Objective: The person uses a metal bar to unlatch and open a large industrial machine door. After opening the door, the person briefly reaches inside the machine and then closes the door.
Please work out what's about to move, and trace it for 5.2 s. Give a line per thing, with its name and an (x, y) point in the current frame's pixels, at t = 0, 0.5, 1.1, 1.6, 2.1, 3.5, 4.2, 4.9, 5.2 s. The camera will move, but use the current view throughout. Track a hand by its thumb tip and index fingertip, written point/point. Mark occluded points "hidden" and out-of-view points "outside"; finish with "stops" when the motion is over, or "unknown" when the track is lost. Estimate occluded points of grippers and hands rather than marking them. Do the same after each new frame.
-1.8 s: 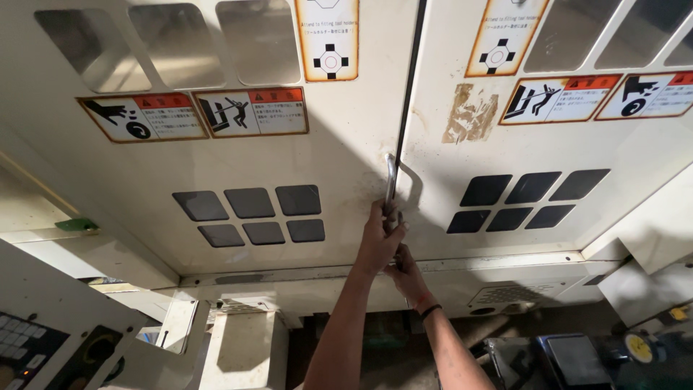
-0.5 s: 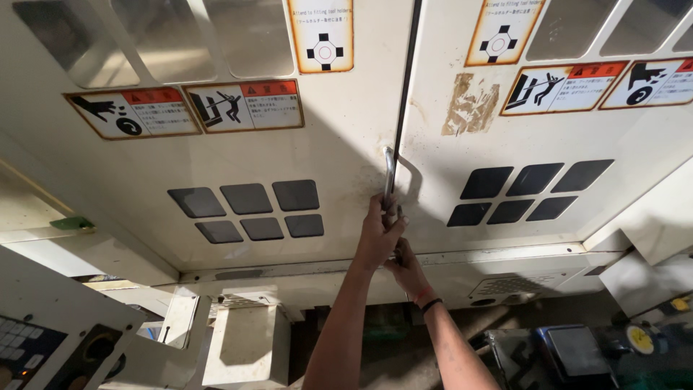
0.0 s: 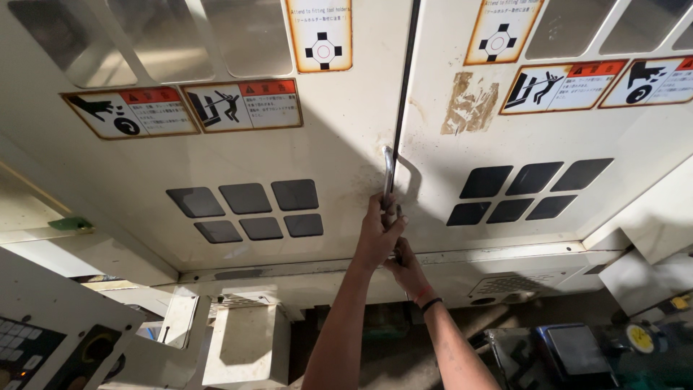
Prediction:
right hand: (382, 260)/(384, 241) (383, 258)/(385, 239) (383, 260)/(385, 242) (381, 259)/(382, 242) (381, 262)/(382, 241) (385, 243)/(382, 238) (387, 245)/(383, 239) (381, 254)/(386, 228) (379, 254)/(385, 226)

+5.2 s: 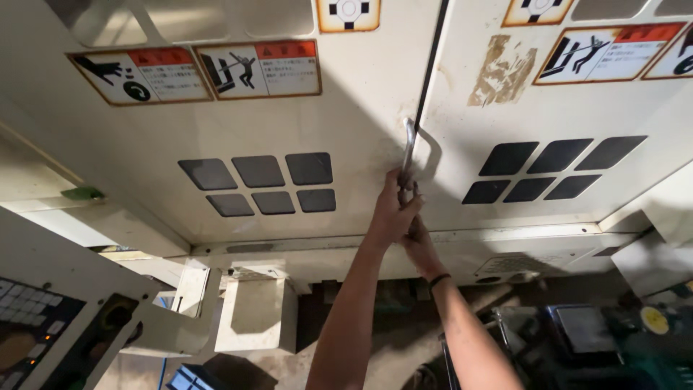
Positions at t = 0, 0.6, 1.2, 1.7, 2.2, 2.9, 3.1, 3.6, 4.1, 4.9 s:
left hand: (422, 199)/(407, 172) (418, 200)/(407, 175) (421, 198)/(405, 169) (421, 199)/(406, 169) (418, 200)/(405, 171) (419, 199)/(407, 172) (419, 200)/(407, 172) (417, 200)/(404, 173) (416, 198)/(385, 154) (411, 188)/(384, 157)
right hand: (393, 233)/(400, 205) (392, 236)/(398, 212) (392, 234)/(401, 204) (392, 236)/(400, 206) (393, 235)/(397, 212) (391, 236)/(396, 210) (391, 236)/(395, 212) (391, 237)/(394, 217) (390, 237)/(395, 212) (391, 236)/(389, 220)

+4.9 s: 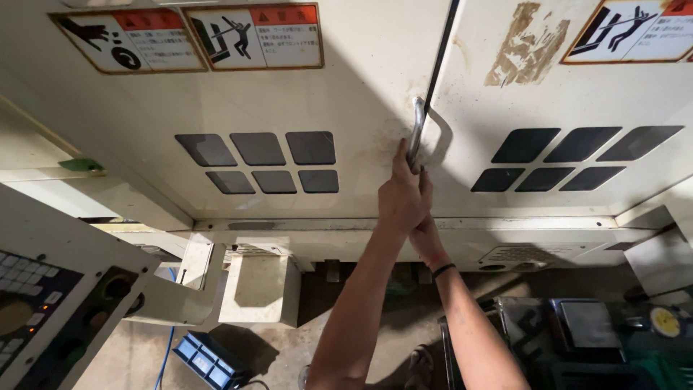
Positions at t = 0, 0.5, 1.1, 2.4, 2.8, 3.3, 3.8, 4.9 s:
left hand: (425, 173)/(398, 140) (424, 169)/(375, 134) (420, 166)/(381, 130) (426, 166)/(384, 129) (425, 162)/(405, 125) (426, 164)/(396, 134) (421, 163)/(405, 123) (424, 167)/(379, 131)

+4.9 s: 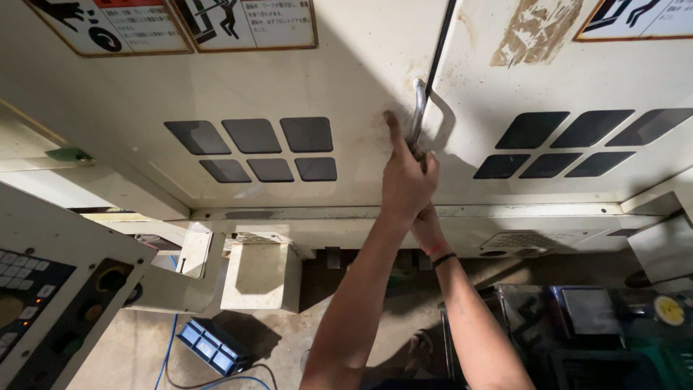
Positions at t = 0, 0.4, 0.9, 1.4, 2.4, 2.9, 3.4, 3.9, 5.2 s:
left hand: (428, 156)/(381, 117) (426, 157)/(384, 116) (431, 157)/(385, 125) (430, 157)/(404, 123) (423, 154)/(390, 114) (425, 152)/(383, 121) (428, 156)/(402, 119) (426, 152)/(374, 119) (424, 155)/(377, 120)
right hand: (402, 207)/(399, 198) (402, 207)/(400, 199) (399, 210)/(403, 191) (400, 209)/(398, 197) (397, 209)/(397, 194) (395, 209)/(400, 187) (394, 208)/(402, 182) (396, 208)/(396, 191) (395, 207)/(398, 185)

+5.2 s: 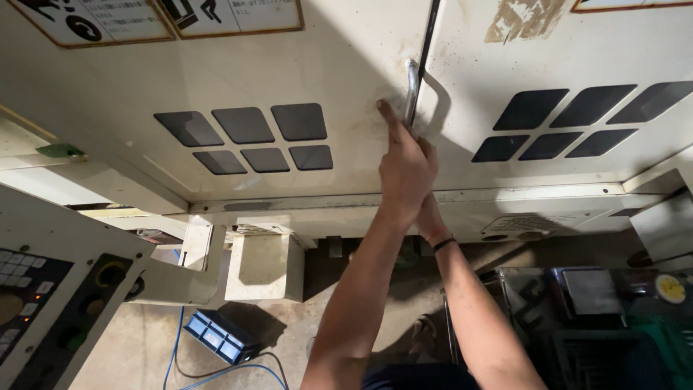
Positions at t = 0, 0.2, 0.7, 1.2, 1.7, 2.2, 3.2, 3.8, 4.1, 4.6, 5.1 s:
left hand: (425, 141)/(376, 107) (421, 140)/(384, 104) (422, 140)/(396, 108) (425, 139)/(378, 102) (424, 139)/(385, 95) (427, 143)/(387, 103) (420, 138)/(387, 94) (422, 134)/(371, 104) (421, 139)/(378, 96) (423, 140)/(375, 104) (422, 140)/(390, 101)

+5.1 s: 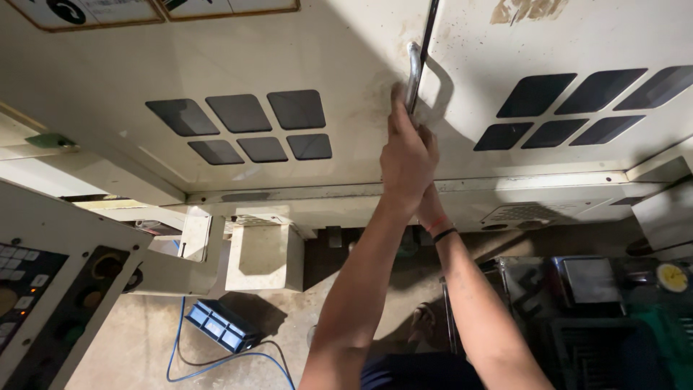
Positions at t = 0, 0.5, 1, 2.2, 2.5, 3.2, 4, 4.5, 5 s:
left hand: (426, 131)/(393, 91) (425, 129)/(373, 97) (427, 130)/(375, 90) (427, 129)/(411, 109) (435, 138)/(417, 111) (437, 142)/(422, 112) (436, 141)/(418, 113) (440, 142)/(420, 110) (442, 144)/(426, 113)
right hand: (395, 185)/(405, 157) (397, 185)/(400, 165) (394, 186)/(397, 160) (400, 186)/(403, 166) (402, 188)/(410, 159) (408, 183)/(417, 152) (408, 184)/(419, 149) stops

